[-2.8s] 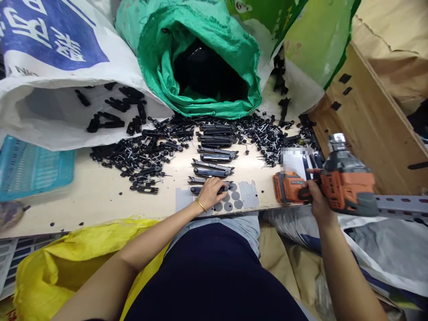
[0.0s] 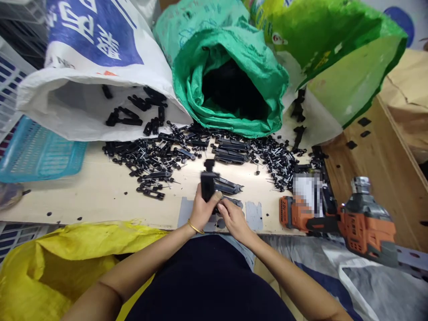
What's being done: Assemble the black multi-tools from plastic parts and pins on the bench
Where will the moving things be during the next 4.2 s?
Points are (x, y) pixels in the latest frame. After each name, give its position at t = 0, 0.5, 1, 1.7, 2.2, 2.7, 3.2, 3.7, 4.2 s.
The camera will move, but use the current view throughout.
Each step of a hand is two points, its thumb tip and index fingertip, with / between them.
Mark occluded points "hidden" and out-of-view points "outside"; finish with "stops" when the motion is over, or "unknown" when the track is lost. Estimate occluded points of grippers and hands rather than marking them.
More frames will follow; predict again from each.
folded black multi-tool: (209, 185) (198, 196) (220, 226) (227, 178) (225, 171) (225, 175) (224, 179) (224, 179) (227, 150)
folded black multi-tool: (231, 152) (231, 152) (231, 152) (231, 152) (232, 149) (225, 179) (207, 191) (200, 199) (204, 208)
left hand: (221, 196)/(214, 189) (208, 197)/(208, 200) (219, 233)/(212, 207) (233, 187)/(229, 185) (228, 177)/(218, 169) (242, 183)/(238, 174) (218, 195)/(217, 194) (214, 206)/(211, 201) (210, 202)/(210, 204)
right hand: (217, 208)/(215, 215) (212, 223)/(215, 225) (210, 218)/(211, 226) (235, 196)/(233, 196) (248, 145)/(250, 144) (234, 197)/(233, 200) (219, 223)/(224, 229) (227, 179)/(230, 176) (226, 155)/(232, 146)

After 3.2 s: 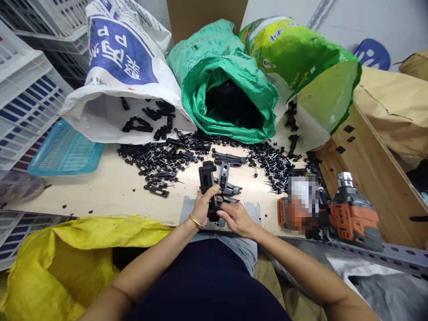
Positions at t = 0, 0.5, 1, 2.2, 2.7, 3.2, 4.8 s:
folded black multi-tool: (224, 176) (224, 176) (226, 151) (227, 189) (72, 271) hidden hidden
folded black multi-tool: (208, 185) (201, 191) (204, 202) (196, 195) (90, 288) hidden hidden
bunch of folded black multi-tools: (229, 193) (229, 193) (229, 193) (195, 222) (85, 289) hidden hidden
left hand: (217, 186)/(217, 187) (213, 196)/(212, 193) (211, 195)/(210, 199) (198, 199)/(198, 193) (83, 287)/(106, 269) unknown
right hand: (218, 211)/(223, 219) (226, 175)/(229, 175) (225, 156)/(231, 149) (225, 196)/(220, 191) (84, 288)/(94, 257) (133, 243)/(131, 232) (236, 105)/(240, 92)

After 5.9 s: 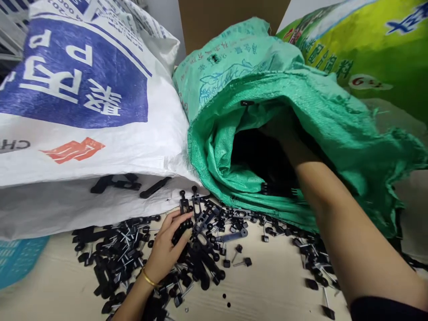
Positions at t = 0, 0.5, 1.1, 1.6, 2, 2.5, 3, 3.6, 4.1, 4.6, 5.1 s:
long black plastic handle: hidden (276, 183) outside outside outside outside outside outside outside outside outside
short black plastic ball-end link: (185, 214) (178, 217) outside outside outside outside outside outside outside outside outside
left hand: (188, 229)/(192, 215) (183, 228)/(188, 214) outside outside outside outside outside outside outside outside outside
right hand: (255, 127)/(258, 116) (290, 175)/(286, 168) outside outside outside outside outside outside outside outside outside

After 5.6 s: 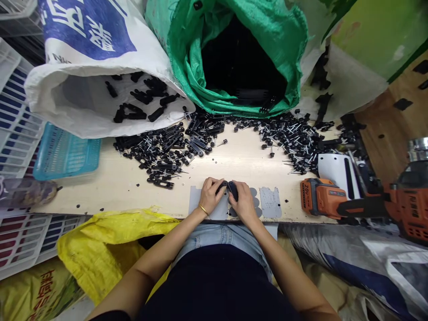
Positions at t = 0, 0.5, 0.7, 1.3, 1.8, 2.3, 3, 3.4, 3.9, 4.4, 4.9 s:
long black plastic handle: (233, 191) (234, 191) (234, 191) (233, 192) (234, 193) (231, 187) (223, 179) (230, 178) (228, 198) (230, 210) (234, 206)
short black plastic ball-end link: (222, 185) (225, 186) (226, 186) hidden hidden (218, 177) (208, 177) (213, 197) (233, 235) (232, 251) (237, 245)
black plastic arm with forked end: hidden hidden hidden hidden hidden (324, 104) (261, 184) (258, 184) (260, 181) (247, 178) (250, 178)
left hand: (224, 187)/(225, 179) (226, 188)/(228, 182) (226, 187)/(227, 180) (228, 187)/(232, 178) (229, 186)/(233, 178) (220, 174)/(224, 166) (208, 180)/(202, 159) (226, 182)/(225, 177) (234, 205)/(234, 198) (230, 219)/(230, 207) (232, 216)/(234, 205)
right hand: (231, 193)/(230, 181) (232, 192)/(231, 180) (232, 191)/(231, 179) (233, 194)/(230, 177) (231, 193)/(229, 176) (327, 110)/(327, 117) (284, 172)/(276, 161) (251, 181)/(256, 186) (256, 169)/(250, 182) (240, 176)/(236, 193) (247, 171)/(243, 184)

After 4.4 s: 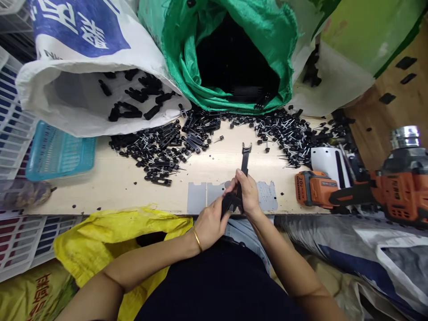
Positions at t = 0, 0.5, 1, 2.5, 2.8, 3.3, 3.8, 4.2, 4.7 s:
long black plastic handle: (229, 203) (232, 200) (232, 197) (233, 180) (229, 176) (230, 175) (231, 177) (230, 178) (230, 174)
short black plastic ball-end link: (231, 242) (235, 236) (237, 230) (214, 190) (215, 185) (215, 184) (215, 187) (215, 189) (218, 188)
black plastic arm with forked end: (244, 169) (247, 170) (249, 164) (256, 179) (256, 179) (256, 179) (256, 179) (256, 179) (260, 166)
metal pin with black knob: hidden hidden hidden hidden (261, 136) (256, 134) (262, 162) (249, 177) (240, 178)
left hand: (229, 211)/(228, 199) (230, 208)/(232, 198) (229, 204)/(230, 194) (236, 187)/(242, 174) (223, 144)/(227, 138) (210, 162)/(209, 157) (214, 172)/(216, 170) stops
right hand: (237, 169)/(234, 186) (244, 164)/(240, 177) (245, 161)/(239, 174) (257, 155)/(259, 151) (258, 140)/(257, 136) (255, 137)/(254, 134) (267, 158)/(268, 157) (250, 175)/(250, 172) (244, 181)/(241, 179)

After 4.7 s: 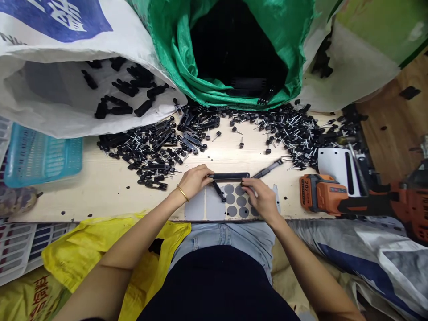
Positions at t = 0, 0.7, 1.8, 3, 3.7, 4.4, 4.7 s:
long black plastic handle: (231, 177) (231, 175) (237, 191) (229, 201) (226, 203) (227, 195) (224, 245)
short black plastic ball-end link: (219, 192) (222, 192) (236, 224) (233, 229) (229, 231) hidden hidden
black plastic arm with forked end: (265, 171) (267, 164) (271, 167) (274, 176) (264, 170) (259, 204) (249, 255)
left hand: (212, 178)/(215, 175) (213, 178)/(216, 175) (243, 202)/(241, 199) (235, 188)/(244, 187) (234, 190)/(242, 186) (221, 203)/(232, 191) (228, 272)/(230, 247)
right hand: (247, 187)/(244, 186) (249, 172)/(248, 171) (257, 171)/(249, 181) (253, 178)/(242, 186) (248, 175)/(241, 185) (250, 209)/(254, 203) (241, 274)/(254, 271)

